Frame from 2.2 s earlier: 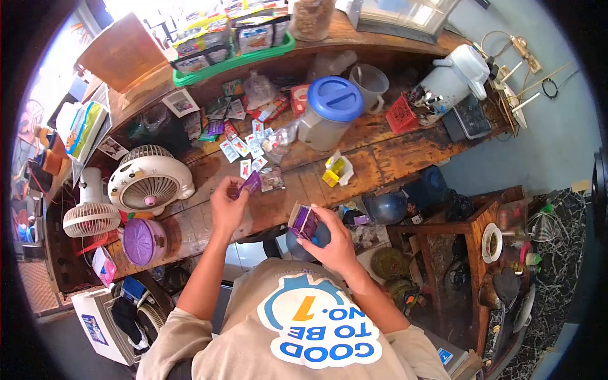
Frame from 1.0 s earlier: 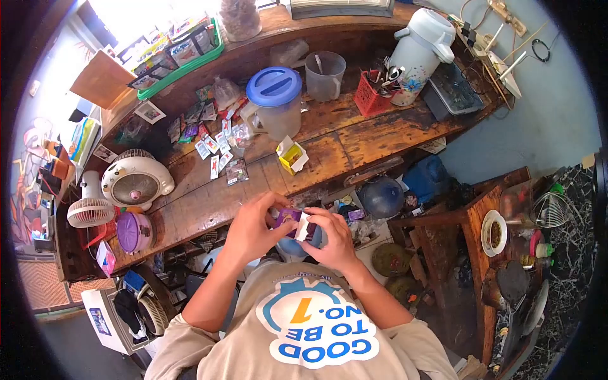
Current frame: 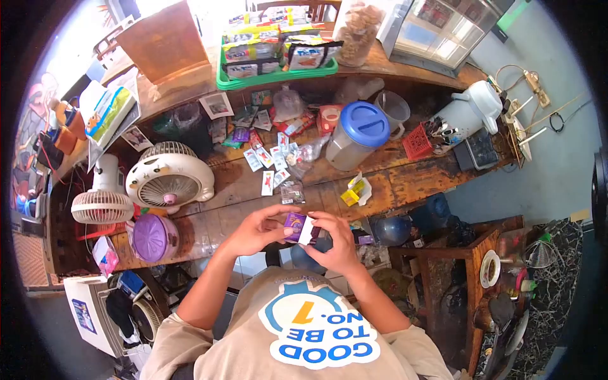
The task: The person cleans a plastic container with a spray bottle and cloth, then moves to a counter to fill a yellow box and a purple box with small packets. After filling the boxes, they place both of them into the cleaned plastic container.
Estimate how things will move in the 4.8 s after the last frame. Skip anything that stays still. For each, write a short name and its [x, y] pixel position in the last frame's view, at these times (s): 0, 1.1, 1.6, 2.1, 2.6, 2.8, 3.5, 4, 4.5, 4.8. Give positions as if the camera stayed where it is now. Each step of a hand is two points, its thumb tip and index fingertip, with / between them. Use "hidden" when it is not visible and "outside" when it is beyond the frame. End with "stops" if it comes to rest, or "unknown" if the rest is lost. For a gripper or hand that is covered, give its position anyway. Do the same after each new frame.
purple box: [305, 230] [301, 227] [294, 226] [321, 241] [362, 263] [368, 265] [374, 271] [367, 271] stops
purple sachet: [241, 135] [241, 135] [247, 146] [285, 202] [353, 254] [353, 254] [361, 273] [352, 275] [361, 273] [362, 268]
left hand: [293, 230]/[298, 209] [282, 165]/[276, 149] [260, 181]/[244, 155] [273, 199]/[274, 191] [343, 264]/[343, 262] [348, 265]/[348, 257] [345, 282]/[360, 271] [336, 287]/[352, 283] [348, 284]/[361, 280] [351, 281]/[362, 277]
right hand: [307, 244]/[314, 222] [296, 242]/[313, 223] [289, 242]/[305, 219] [317, 257]/[333, 233] [353, 273]/[369, 251] [359, 276]/[375, 256] [366, 281]/[381, 265] [361, 280]/[372, 264] [363, 280]/[375, 261] [363, 278]/[371, 257]

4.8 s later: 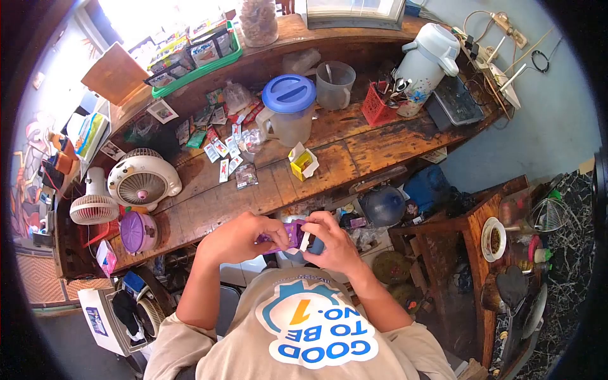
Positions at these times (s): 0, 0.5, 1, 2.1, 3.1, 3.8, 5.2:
purple box: [305, 237] [301, 229] [294, 225] [284, 223] [286, 217] [281, 220] [274, 200]
yellow box: [302, 163] [302, 163] [302, 163] [302, 163] [302, 163] [302, 163] [311, 259]
purple sachet: [283, 236] [279, 226] [278, 217] [272, 217] hidden hidden hidden
left hand: [272, 250]/[282, 244] [279, 233]/[280, 207] [280, 228]/[277, 200] [278, 230]/[279, 211] [280, 223]/[265, 213] [291, 243]/[282, 202] [270, 225]/[285, 181]
right hand: [304, 252]/[304, 226] [302, 243]/[300, 214] [294, 240]/[292, 207] [288, 237]/[287, 206] [287, 236]/[292, 203] [288, 240]/[300, 199] [292, 264]/[329, 258]

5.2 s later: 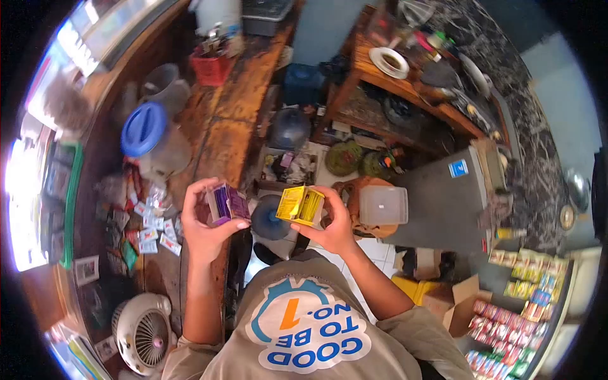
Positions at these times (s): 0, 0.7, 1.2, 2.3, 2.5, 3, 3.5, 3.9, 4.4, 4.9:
purple box: [227, 204] [386, 214] [442, 218] [427, 175] [427, 181] [397, 199] stops
yellow box: [301, 206] [419, 222] [448, 222] [449, 192] [446, 195] [412, 202] [403, 196] stops
left hand: [248, 222]/[216, 182] [381, 231]/[383, 195] [436, 233]/[440, 207] [420, 187]/[426, 166] [423, 192]/[423, 174] [394, 206]/[395, 193] [394, 203]/[395, 189] [398, 203]/[391, 192] [395, 202]/[388, 194] [392, 210]/[384, 198]
right hand: [295, 226]/[310, 189] [409, 234]/[422, 213] [437, 233]/[450, 217] [440, 203]/[453, 190] [439, 205]/[449, 192] [410, 210]/[413, 196] [402, 204]/[404, 190] [402, 203]/[407, 189] [402, 203]/[407, 191] [406, 209]/[412, 194]

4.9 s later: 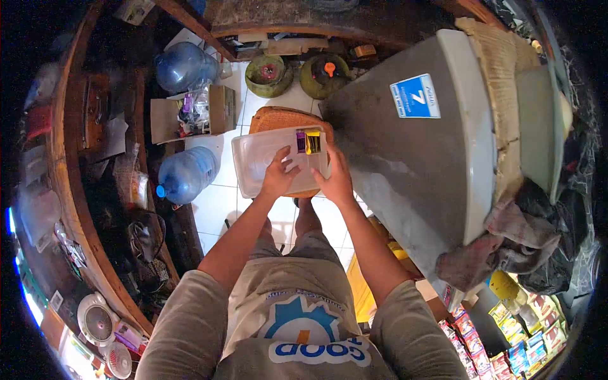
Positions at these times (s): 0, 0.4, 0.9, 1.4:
left hand: [299, 167]/[288, 146] [281, 217]/[268, 191] [205, 284]/[182, 257] [157, 325]/[144, 310]
right hand: [315, 169]/[328, 142] [311, 201]/[325, 167] [237, 232]/[236, 194] [142, 292]/[130, 276]

